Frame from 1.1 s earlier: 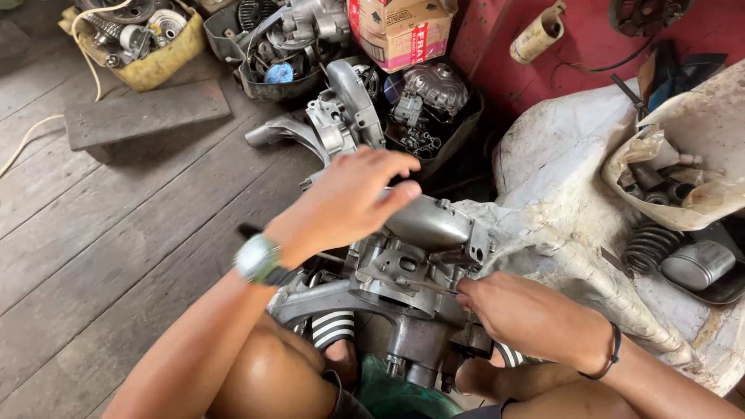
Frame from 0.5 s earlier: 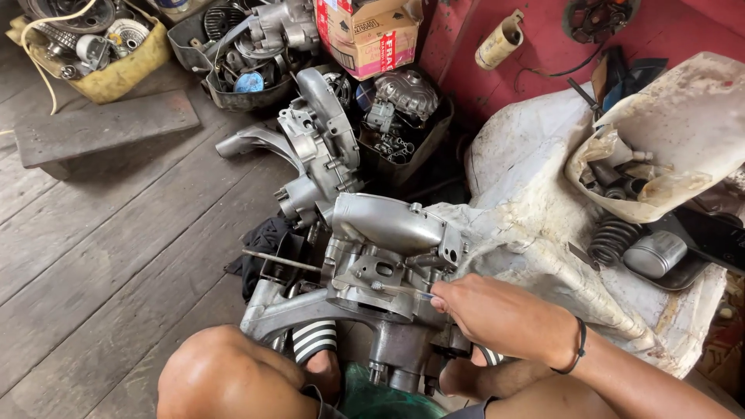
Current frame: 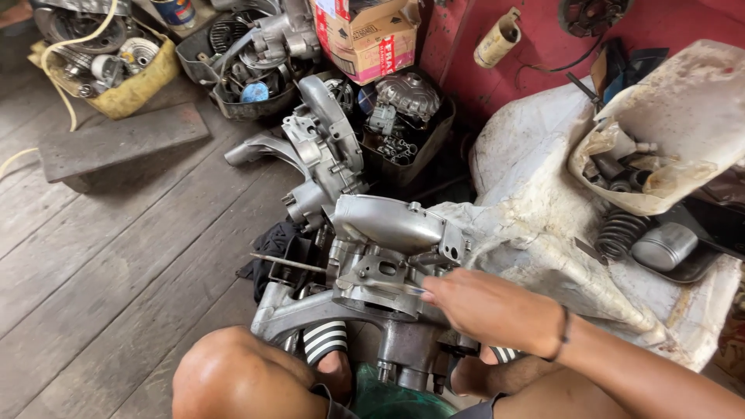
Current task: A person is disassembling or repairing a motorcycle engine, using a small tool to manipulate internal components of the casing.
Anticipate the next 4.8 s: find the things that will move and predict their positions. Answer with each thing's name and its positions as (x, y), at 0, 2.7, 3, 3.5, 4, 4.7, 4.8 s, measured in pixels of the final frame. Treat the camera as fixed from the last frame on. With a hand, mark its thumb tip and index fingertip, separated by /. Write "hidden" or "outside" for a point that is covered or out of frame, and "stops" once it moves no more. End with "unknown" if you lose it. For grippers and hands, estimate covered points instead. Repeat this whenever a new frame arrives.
small wire brush with blue handle: (413, 290) (441, 302) (439, 302) (430, 295) (415, 292) (412, 294) (406, 293)
right hand: (438, 299)/(457, 319) (486, 324)/(480, 325) (477, 322)/(479, 328) (456, 307)/(463, 325) (445, 304)/(447, 319) (440, 307)/(441, 321) (434, 303)/(440, 319)

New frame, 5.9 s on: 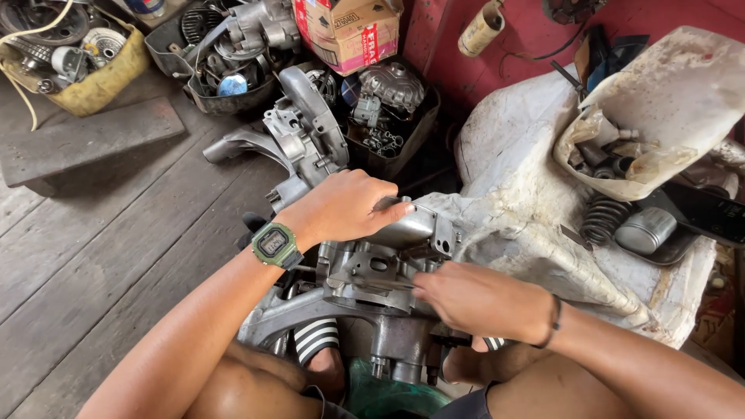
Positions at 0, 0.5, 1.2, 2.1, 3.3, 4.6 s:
small wire brush with blue handle: (407, 285) (409, 284) (409, 286) (429, 215) (482, 218) (433, 254)
left hand: (410, 205)/(373, 219) (406, 202)/(366, 219) (370, 199)/(340, 218) (337, 214)/(326, 227) (384, 202)/(371, 213) (399, 189)/(364, 215)
right hand: (426, 290)/(434, 308) (428, 289)/(432, 304) (434, 287)/(437, 303) (433, 222)/(421, 215) (486, 220)/(480, 223) (456, 271)/(447, 259)

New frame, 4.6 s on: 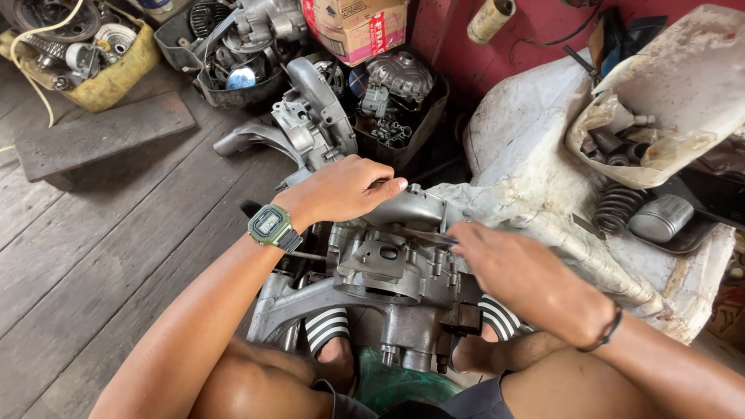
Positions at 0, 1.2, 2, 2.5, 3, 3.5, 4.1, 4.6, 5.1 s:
small wire brush with blue handle: (440, 239) (428, 271) (442, 280) (452, 285) (431, 280) (434, 259) (436, 271) (420, 255) (404, 230)
left hand: (405, 174)/(370, 201) (417, 186)/(376, 205) (416, 186)/(367, 196) (415, 188)/(379, 198) (415, 190)/(367, 200) stops
right hand: (463, 255)/(453, 244) (449, 284)/(428, 274) (456, 290)/(478, 289) (466, 291)/(460, 289) (447, 287)/(454, 291) (443, 253)/(468, 300) (449, 293)/(451, 285) (452, 259)/(437, 261) (402, 224)/(407, 239)

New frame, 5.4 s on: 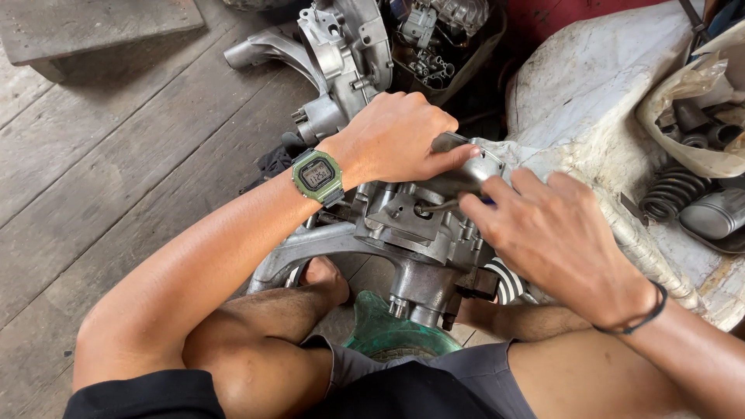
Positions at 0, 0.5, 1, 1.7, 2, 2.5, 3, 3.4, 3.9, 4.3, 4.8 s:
small wire brush with blue handle: (463, 203) (452, 227) (463, 228) (464, 229) (452, 218) (478, 228) (472, 215) (446, 218) (454, 223) (483, 223) (468, 216)
right hand: (505, 198)/(494, 212) (491, 238)/(486, 258) (499, 233)/(506, 263) (508, 238)/(504, 262) (453, 301)/(483, 228) (470, 249)/(462, 237) (451, 230)/(444, 216) (430, 227)/(428, 216) (438, 235)/(434, 230) (481, 234)/(465, 233) (495, 250)/(470, 231)

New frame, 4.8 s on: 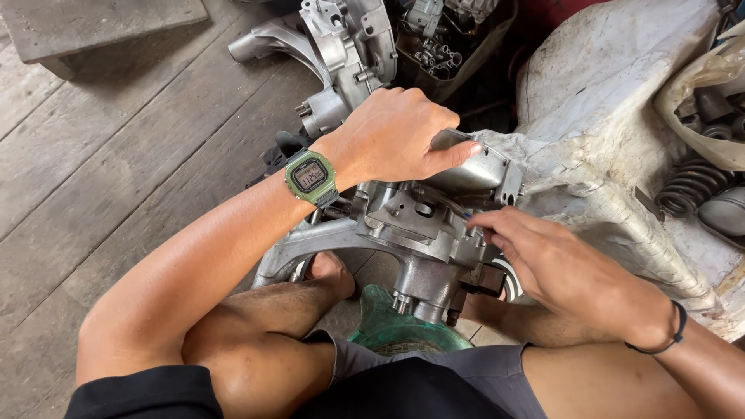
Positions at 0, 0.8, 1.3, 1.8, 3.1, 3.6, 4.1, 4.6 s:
small wire brush with blue handle: (468, 214) (457, 217) (447, 236) (439, 233) (461, 211) (443, 212) (446, 216) (452, 209)
right hand: (495, 250)/(470, 230) (511, 261)/(459, 219) (478, 292)/(445, 231) (515, 271)/(441, 231) (518, 261)/(465, 214) (504, 259)/(448, 212) (504, 262)/(448, 218) (502, 255)/(449, 216)

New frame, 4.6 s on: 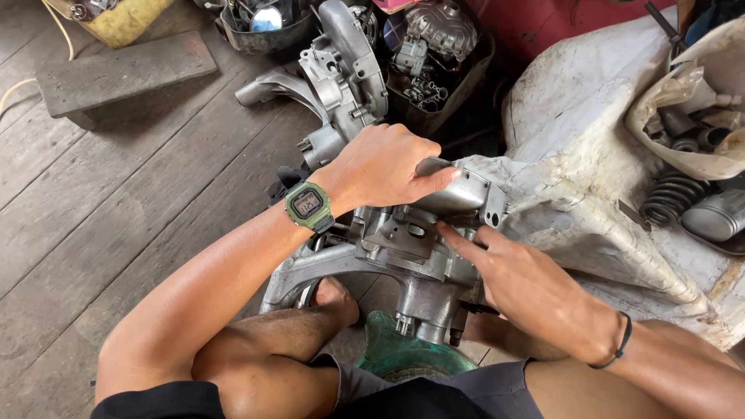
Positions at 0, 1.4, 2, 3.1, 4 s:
small wire brush with blue handle: (442, 227) (434, 242) (440, 241) (438, 250) (433, 237)
right hand: (492, 268)/(440, 234) (493, 274)/(438, 237) (501, 272)/(444, 234) (504, 283)/(443, 239) (492, 279)/(435, 235)

